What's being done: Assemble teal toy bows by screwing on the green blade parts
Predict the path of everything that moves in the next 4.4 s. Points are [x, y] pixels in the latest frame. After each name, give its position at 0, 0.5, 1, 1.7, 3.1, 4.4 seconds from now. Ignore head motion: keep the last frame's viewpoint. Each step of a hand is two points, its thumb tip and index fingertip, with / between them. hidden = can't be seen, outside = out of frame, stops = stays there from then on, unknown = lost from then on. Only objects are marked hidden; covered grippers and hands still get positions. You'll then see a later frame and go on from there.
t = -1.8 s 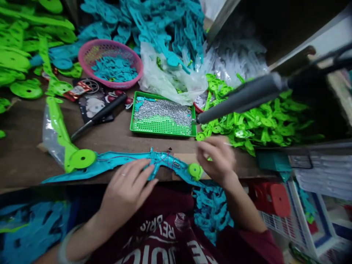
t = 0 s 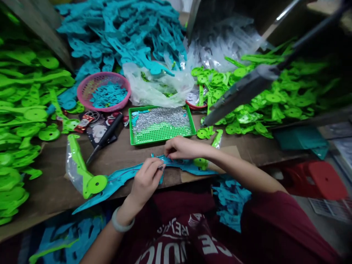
small switch with red wires: [161, 166] [153, 161] [157, 155] [157, 159] [162, 158] [162, 162]
left hand: [161, 169]/[165, 167] [157, 165]/[158, 171] [159, 159]/[157, 164] [151, 167]/[156, 167] [169, 171]/[166, 164] [167, 171]/[166, 166]
right hand: [171, 157]/[168, 161] [170, 157]/[167, 161] [169, 169]/[165, 169] [161, 156]/[163, 159] [169, 160]/[171, 162] [172, 157]/[169, 163]

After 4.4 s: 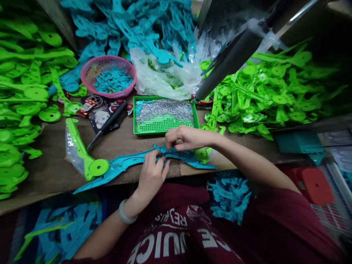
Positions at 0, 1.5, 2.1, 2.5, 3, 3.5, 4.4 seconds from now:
teal bow half with wiring: [159, 155] [161, 152] [157, 153] [154, 153] [148, 155] [145, 155] [146, 152]
small switch with red wires: [163, 152] [169, 148] [161, 150] [158, 152] [153, 152] [149, 151] [150, 149]
right hand: [174, 148]/[171, 153] [169, 144]/[168, 148] [165, 142]/[163, 146] [168, 150]/[167, 155] [160, 150]/[163, 152] stops

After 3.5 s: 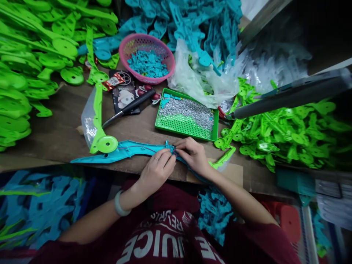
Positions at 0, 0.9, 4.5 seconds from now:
teal bow half with wiring: [168, 152] [169, 151] [174, 154]
right hand: [177, 150]/[176, 152] [177, 148]/[176, 153] [227, 80]/[224, 78]

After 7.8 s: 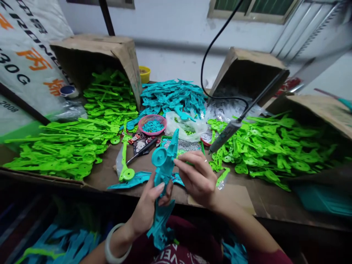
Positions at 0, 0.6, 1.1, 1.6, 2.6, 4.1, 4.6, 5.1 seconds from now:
teal bow cover half: [164, 189] [162, 174] [168, 177] [172, 174] [198, 165] [181, 175] [180, 182] [180, 182]
green blade with clear edge: [122, 163] [122, 163] [122, 163] [122, 163] [122, 163] [128, 166] [129, 162] [128, 160]
black-handled hammer: [141, 151] [141, 151] [141, 151] [141, 151] [134, 129] [146, 137] stops
left hand: [166, 183]/[167, 184] [155, 148]/[158, 149] [156, 178]/[155, 177] [113, 197]/[110, 190] [127, 139]/[129, 138] [132, 192]/[132, 177] [138, 191]/[133, 172] [132, 197]/[116, 178]
right hand: [181, 168]/[172, 162] [183, 160]/[184, 140] [184, 179]/[172, 163] [178, 178]/[169, 164] [204, 168]/[198, 154] [188, 177]/[179, 163] [187, 184]/[177, 170] [187, 184]/[176, 172]

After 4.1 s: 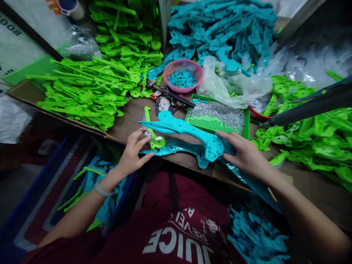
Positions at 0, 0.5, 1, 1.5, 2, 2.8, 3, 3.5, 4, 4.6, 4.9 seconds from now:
teal bow cover half: [213, 146] [210, 154] [208, 153] [205, 154] [206, 153] [215, 150] [214, 151] [221, 155] [237, 156] [219, 150] [212, 149]
green blade with clear edge: [277, 159] [277, 159] [277, 159] [277, 159] [277, 159] [277, 159] [277, 159] [277, 159] [277, 159] [299, 164] [290, 160]
left hand: [153, 152]/[153, 136] [159, 151]/[155, 132] [154, 156]/[136, 135] [164, 159]/[170, 150] [218, 171]/[227, 149] [219, 167]/[223, 147] [218, 166]/[223, 147] [213, 165]/[226, 150] [207, 166]/[237, 155] [229, 173]/[252, 174] [237, 177]/[257, 174]
right hand: [222, 150]/[213, 131] [218, 157]/[209, 140] [217, 157]/[206, 141] [251, 162]/[249, 143] [261, 203]/[260, 194] [271, 187]/[270, 182] [270, 187]/[269, 184] [270, 191]/[267, 188] [277, 192]/[274, 184] [281, 179]/[278, 174] [279, 181]/[275, 176]

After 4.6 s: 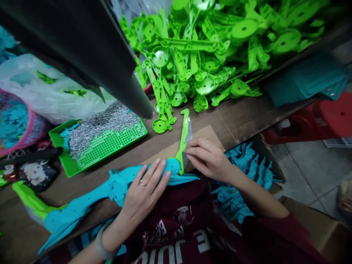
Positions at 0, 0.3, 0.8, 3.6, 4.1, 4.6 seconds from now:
gray electric screwdriver: [88, 48] [88, 48] [114, 25] [8, 231] [9, 177] [10, 101]
teal bow cover half: [120, 186] [110, 190] [101, 196] [87, 196] [82, 204] [9, 254]
green blade with clear edge: [185, 139] [182, 139] [174, 138] stops
left hand: [159, 182]/[172, 170] [166, 182]/[176, 165] [132, 196]/[128, 184] [115, 208]/[120, 194] [117, 209]/[118, 196] [58, 151]/[70, 148]
right hand: [191, 157]/[185, 155] [185, 168]/[179, 168] [79, 122]/[67, 82] outside unknown

